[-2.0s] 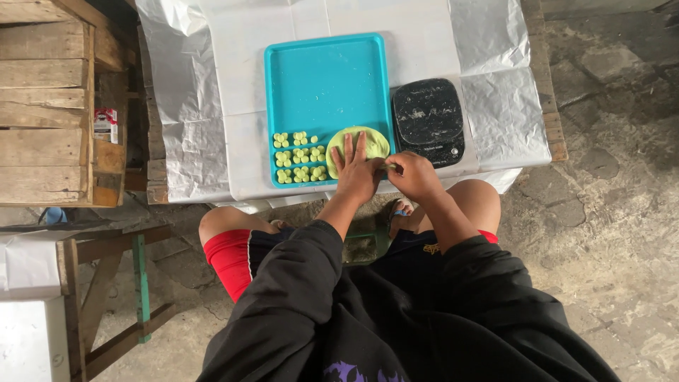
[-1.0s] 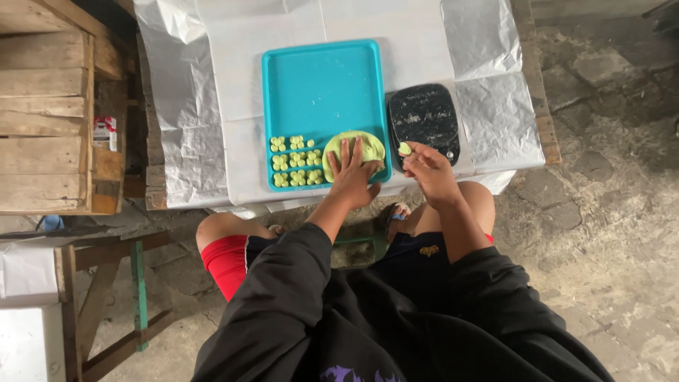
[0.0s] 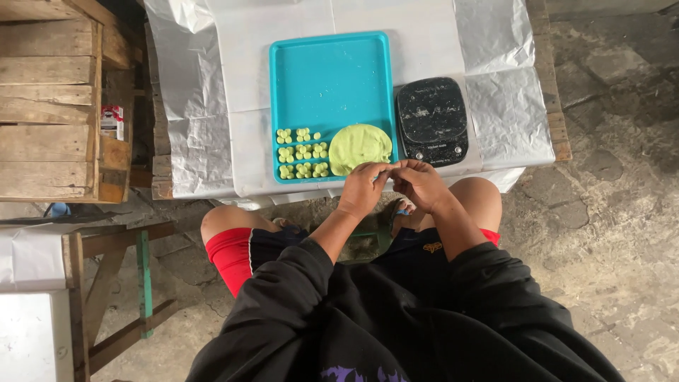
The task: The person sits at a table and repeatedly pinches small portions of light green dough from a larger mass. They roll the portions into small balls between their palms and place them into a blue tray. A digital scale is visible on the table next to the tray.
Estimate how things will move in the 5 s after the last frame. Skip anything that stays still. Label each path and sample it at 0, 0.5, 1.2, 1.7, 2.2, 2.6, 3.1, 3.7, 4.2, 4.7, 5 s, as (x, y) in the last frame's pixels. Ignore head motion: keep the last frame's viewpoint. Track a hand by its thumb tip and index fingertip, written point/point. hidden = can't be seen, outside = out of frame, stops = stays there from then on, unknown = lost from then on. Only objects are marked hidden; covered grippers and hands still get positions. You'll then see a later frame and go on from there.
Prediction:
small green dough piece: (390, 170) (393, 180) (428, 122) hidden hidden hidden (332, 226) (328, 249) (336, 255) (342, 250) (331, 256)
left hand: (390, 172)/(393, 165) (387, 183)/(391, 178) (371, 182)/(369, 151) (348, 196)/(345, 185) (289, 185)/(272, 167) (286, 194)/(269, 176) (333, 227)/(341, 217) (323, 241)/(329, 236) (334, 249)/(340, 252) (339, 255)/(340, 245) (343, 252)/(337, 250)
right hand: (391, 171)/(391, 169) (395, 184)/(395, 181) (420, 145)/(430, 120) (375, 181)/(375, 149) (376, 191)/(378, 154) (372, 200)/(380, 161) (344, 241)/(337, 230) (338, 258)/(332, 254) (340, 262)/(338, 256) (353, 254)/(349, 246) (350, 256)/(342, 247)

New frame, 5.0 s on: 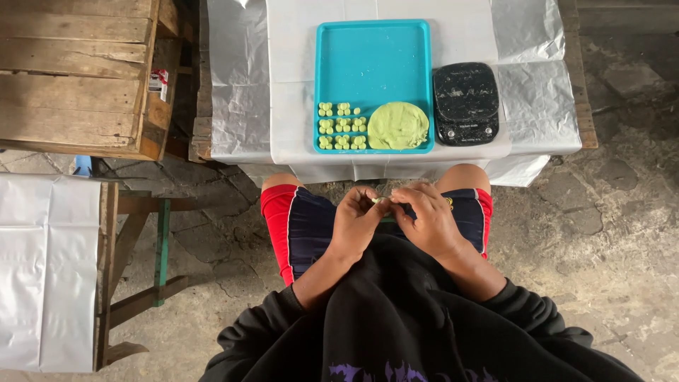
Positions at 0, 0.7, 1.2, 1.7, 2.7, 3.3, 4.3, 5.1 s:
small green dough piece: (377, 201) (375, 197) (361, 198) (376, 193) (392, 202) (393, 195) (388, 202) (384, 202)
left hand: (387, 199)/(381, 198) (381, 199)/(373, 194) (362, 201)/(359, 193) (368, 195)/(371, 189) (387, 202)/(389, 206) (390, 204)/(388, 197) (384, 207)/(381, 200) (377, 202)/(375, 202)
right hand: (396, 201)/(392, 187) (389, 199)/(386, 190) (423, 137)/(420, 137) (381, 198)/(379, 181) (397, 198)/(396, 191) (393, 198)/(394, 190) (393, 203)/(392, 199) (392, 208)/(391, 196)

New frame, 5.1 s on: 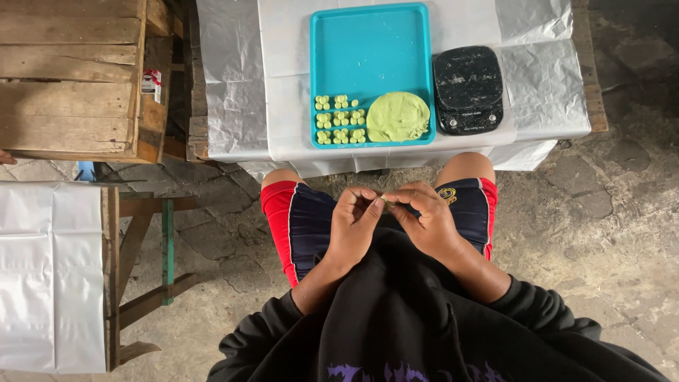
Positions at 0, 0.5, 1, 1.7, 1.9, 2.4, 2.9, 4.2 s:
small green dough piece: (383, 198) (387, 200) (384, 199) (390, 200) (389, 199) (385, 197) (389, 169) hidden
left hand: (376, 198)/(374, 198) (383, 201)/(382, 199) (386, 203)/(385, 201) (388, 201)/(389, 199) (386, 198)/(388, 197) (381, 196)/(383, 198) (388, 176)/(393, 164) (332, 219)/(408, 163)
right hand: (391, 204)/(390, 192) (392, 205)/(396, 197) (395, 200)/(395, 197) (394, 203)/(396, 188) (391, 204)/(386, 194) (391, 205)/(388, 191) (393, 189)/(423, 150) (372, 326)/(359, 215)

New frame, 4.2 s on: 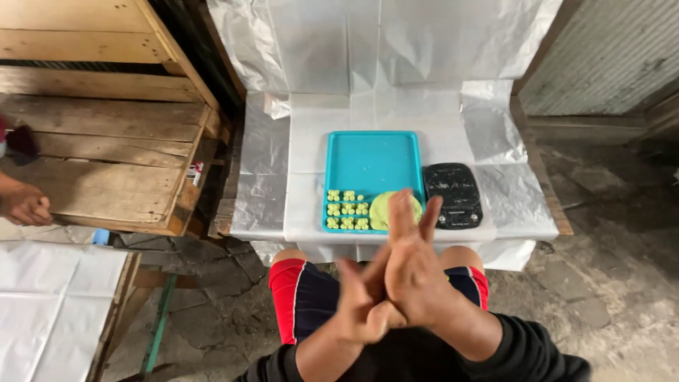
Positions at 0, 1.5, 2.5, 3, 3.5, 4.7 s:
small green dough piece: hidden hidden hidden (361, 265) hidden (365, 193)
left hand: (346, 266)/(401, 230) (329, 240)/(345, 233) (316, 269)/(337, 228) (328, 225)/(376, 218) (332, 229)/(360, 191) (358, 242)/(366, 251)
right hand: (377, 338)/(371, 246) (322, 314)/(318, 247) (328, 268)/(337, 213) (365, 249)/(363, 188) (329, 281)/(334, 228) (363, 195)/(362, 190)

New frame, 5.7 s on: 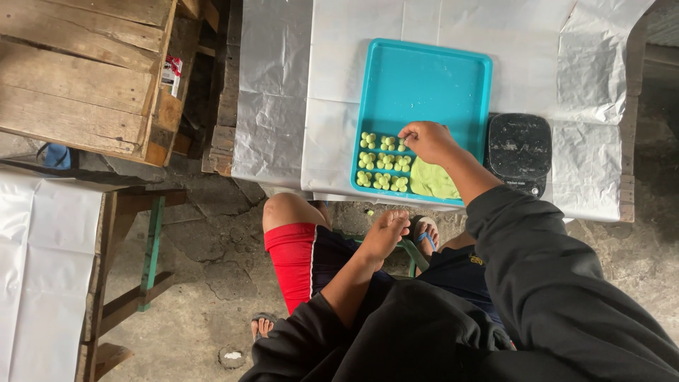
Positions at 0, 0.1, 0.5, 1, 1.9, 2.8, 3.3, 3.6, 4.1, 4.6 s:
left hand: (405, 211)/(405, 215) (406, 211)/(405, 214) (410, 220)/(403, 219) (467, 201)/(471, 188) (470, 196)/(464, 193) (476, 191)/(466, 189) (473, 190)/(463, 189) (473, 190)/(465, 191) (466, 197)/(469, 180) (460, 188)/(458, 189)
right hand: (408, 140)/(402, 137) (411, 140)/(405, 133) (464, 166)/(466, 158) (461, 190)/(459, 187) (481, 197)/(480, 194) (485, 194)/(486, 189) (476, 202)/(478, 186) (476, 204)/(475, 197) (487, 197)/(485, 189) (466, 194)/(462, 190)

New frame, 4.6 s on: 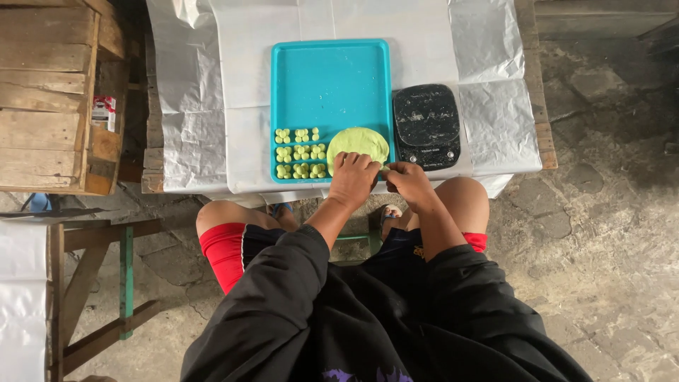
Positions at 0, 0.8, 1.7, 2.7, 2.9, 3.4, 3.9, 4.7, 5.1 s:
small green dough piece: (386, 168) (376, 165) (422, 139) (348, 230) (342, 241) (336, 252) (341, 258) (343, 249) (348, 258)
left hand: (375, 168)/(373, 170) (356, 169)/(354, 174) (353, 179)/(352, 182) (336, 233)/(348, 227) (337, 243)/(338, 233) (330, 256)/(330, 253) (333, 263)/(333, 253) (331, 247)/(334, 247) (339, 245)/(344, 247)
right hand: (383, 174)/(383, 171) (376, 170)/(376, 163) (422, 142)/(434, 126) (357, 231)/(354, 227) (349, 242)/(348, 237) (345, 253)/(344, 245) (350, 259)/(350, 252) (356, 253)/(353, 242) (344, 255)/(341, 247)

